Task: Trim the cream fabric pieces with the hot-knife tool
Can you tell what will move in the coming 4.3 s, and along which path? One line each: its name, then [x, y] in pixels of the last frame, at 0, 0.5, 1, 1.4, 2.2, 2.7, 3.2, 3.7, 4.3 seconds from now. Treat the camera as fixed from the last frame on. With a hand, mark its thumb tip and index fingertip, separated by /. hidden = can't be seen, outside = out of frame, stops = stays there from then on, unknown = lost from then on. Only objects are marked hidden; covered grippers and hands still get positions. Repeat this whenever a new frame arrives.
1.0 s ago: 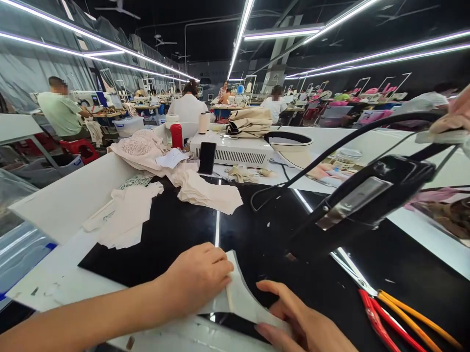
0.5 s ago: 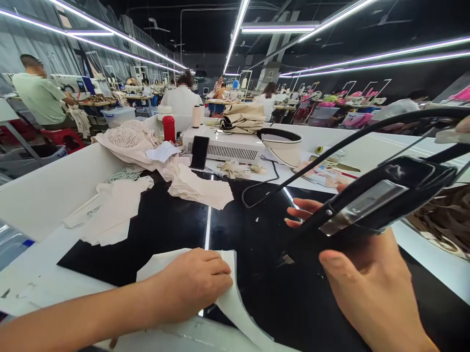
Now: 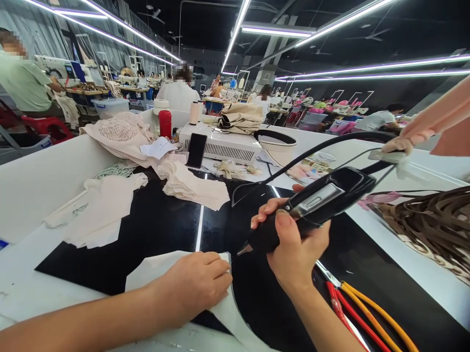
black hot-knife tool: [312, 206] [311, 203] [303, 204] [301, 205] [300, 204] [296, 204] [292, 204] stops
left hand: [224, 282]/[221, 284] [226, 282]/[221, 286] [223, 288]/[219, 278] [228, 288]/[223, 273] [221, 287]/[216, 284] [224, 285]/[220, 277] [223, 284]/[217, 281] stops
right hand: [274, 205]/[291, 191] [279, 202]/[287, 191] [268, 207]/[283, 189] [268, 206]/[279, 191] [264, 206]/[277, 192] [258, 207]/[274, 193] [258, 208]/[272, 191] [258, 208]/[273, 190] [253, 208]/[268, 192]

